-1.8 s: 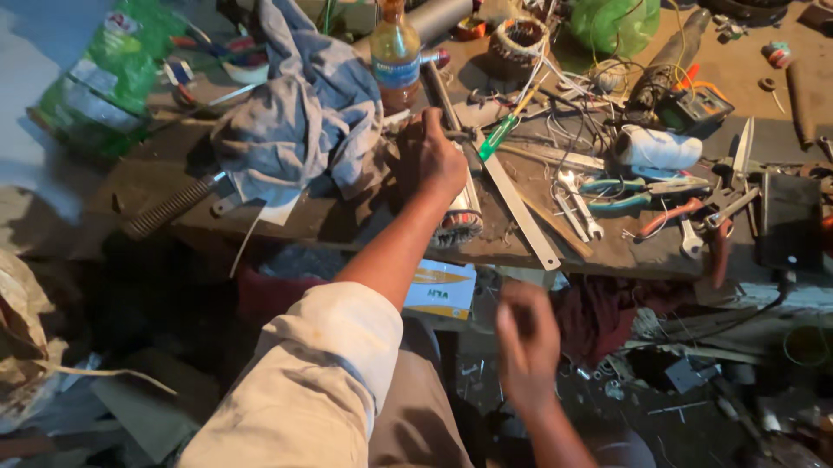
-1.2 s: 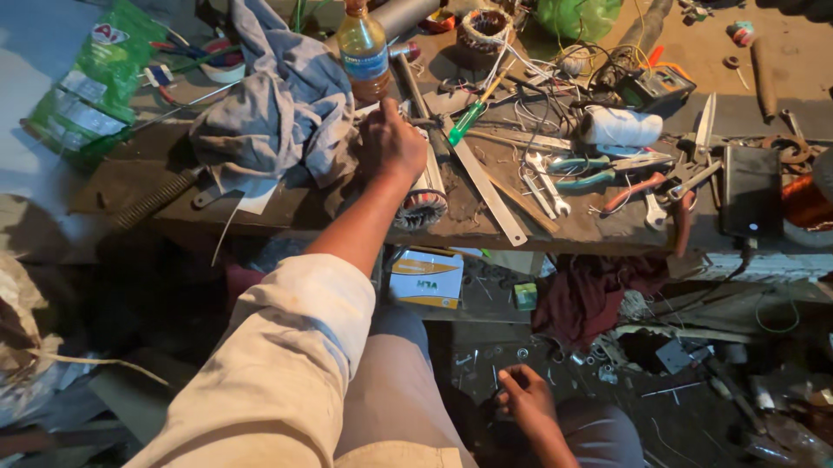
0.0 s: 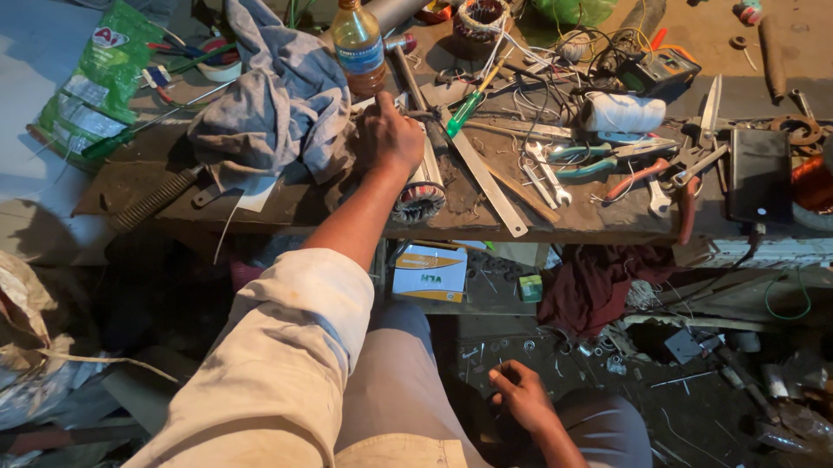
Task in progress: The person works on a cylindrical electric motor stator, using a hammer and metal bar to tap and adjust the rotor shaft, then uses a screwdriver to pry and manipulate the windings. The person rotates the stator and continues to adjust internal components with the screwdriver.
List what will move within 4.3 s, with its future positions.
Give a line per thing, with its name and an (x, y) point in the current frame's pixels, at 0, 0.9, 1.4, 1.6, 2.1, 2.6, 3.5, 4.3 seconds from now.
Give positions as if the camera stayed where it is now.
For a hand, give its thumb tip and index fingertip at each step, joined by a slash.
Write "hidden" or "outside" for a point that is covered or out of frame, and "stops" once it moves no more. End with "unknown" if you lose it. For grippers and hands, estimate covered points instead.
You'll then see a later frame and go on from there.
left hand: (402, 117)/(386, 98) (405, 117)/(389, 98) (408, 117)/(390, 96) (408, 118)/(391, 98) (408, 117)/(391, 96) (408, 117)/(391, 98) (406, 113)/(392, 100) (429, 122)/(421, 121)
right hand: (491, 372)/(492, 376) (490, 372)/(492, 374) (490, 371)/(491, 374) (491, 372)/(491, 375) (490, 372)/(491, 375) (492, 372)/(492, 377) (393, 205)/(431, 163) (411, 199)/(435, 135)

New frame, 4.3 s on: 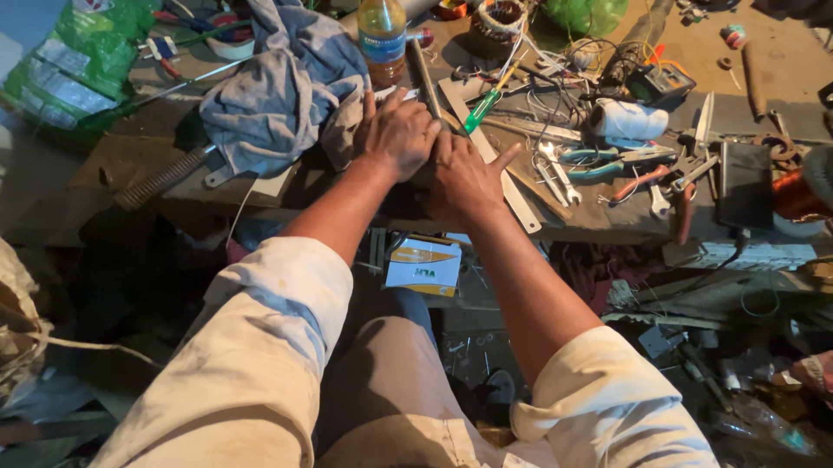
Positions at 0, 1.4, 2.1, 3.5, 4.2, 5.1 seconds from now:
left hand: (440, 123)/(430, 121) (435, 113)/(425, 122) (432, 117)/(424, 126) (429, 117)/(422, 125) (428, 118)/(422, 124) (422, 120)/(419, 125)

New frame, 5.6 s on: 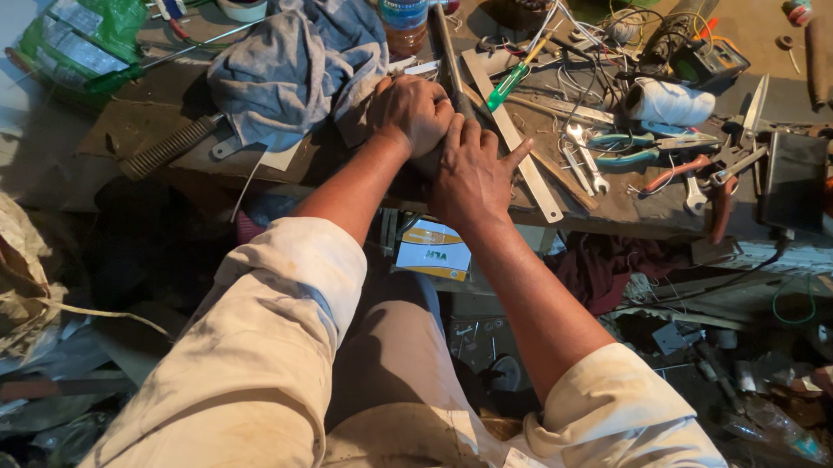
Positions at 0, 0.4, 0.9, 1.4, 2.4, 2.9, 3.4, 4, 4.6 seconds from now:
cylindrical motor stator with copper windings: (429, 149) (429, 149) (427, 150) (427, 150) (424, 135) (447, 126) (465, 134) (446, 123) (433, 126)
left hand: (447, 102)/(442, 105) (444, 101)/(443, 103) (442, 104)/(442, 106) (440, 105)/(439, 106) (432, 148)/(397, 155) (460, 127)/(430, 127) (514, 132)/(467, 131) (474, 141)/(443, 113) (464, 139)/(410, 108)
right hand: (445, 181)/(466, 113) (446, 179)/(465, 115) (438, 180)/(463, 115) (439, 179)/(462, 116) (435, 153)/(461, 120) (461, 153)/(498, 116) (475, 254)/(505, 216) (493, 346)/(506, 335) (490, 354)/(498, 351)

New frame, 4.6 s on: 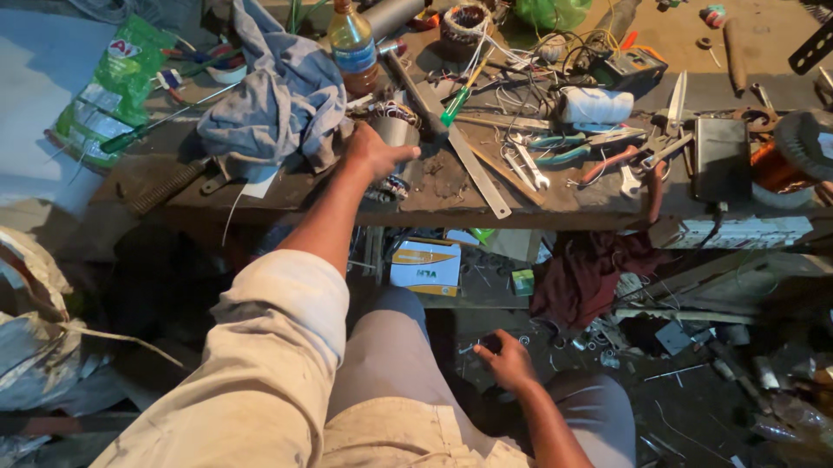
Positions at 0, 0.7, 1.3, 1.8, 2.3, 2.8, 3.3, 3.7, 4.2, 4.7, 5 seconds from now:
cylindrical motor stator with copper windings: (391, 148) (386, 158) (418, 168) stops
left hand: (417, 155)/(371, 136) (410, 164)/(363, 130) (428, 193)/(404, 133) (432, 202)/(421, 139) (425, 203)/(425, 140) (428, 200)/(428, 135) (427, 201)/(422, 136) (431, 198)/(423, 143) stops

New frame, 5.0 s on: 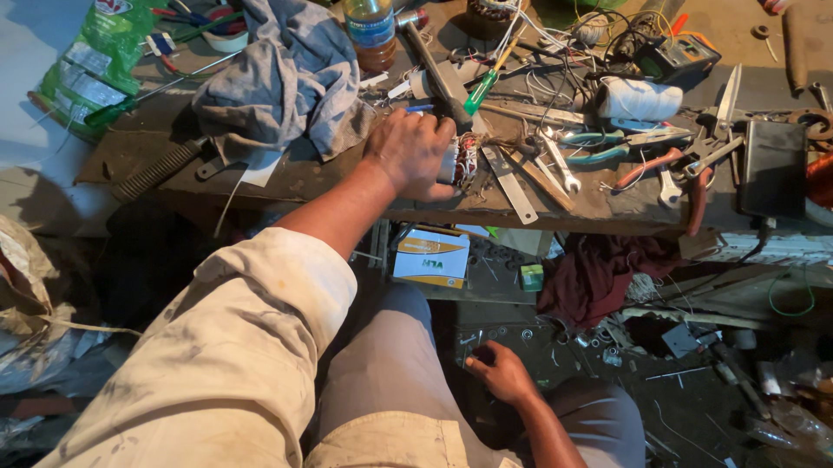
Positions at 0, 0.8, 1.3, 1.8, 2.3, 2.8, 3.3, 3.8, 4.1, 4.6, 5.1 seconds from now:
left hand: (448, 192)/(442, 132) (446, 195)/(443, 129) (447, 197)/(444, 128) (420, 196)/(435, 129) (446, 194)/(430, 121) (445, 193)/(432, 129) (446, 192)/(436, 134) (451, 197)/(437, 137) (452, 194)/(438, 138) stops
right hand: (469, 360)/(477, 353) (469, 359)/(477, 353) (469, 356)/(479, 350) (477, 357)/(492, 345) (477, 354)/(488, 347) (569, 100)/(554, 98) (509, 41)/(518, 4) (530, 127)/(531, 129) (495, 161)/(499, 153) (487, 164)/(491, 160) (485, 363)/(491, 345)

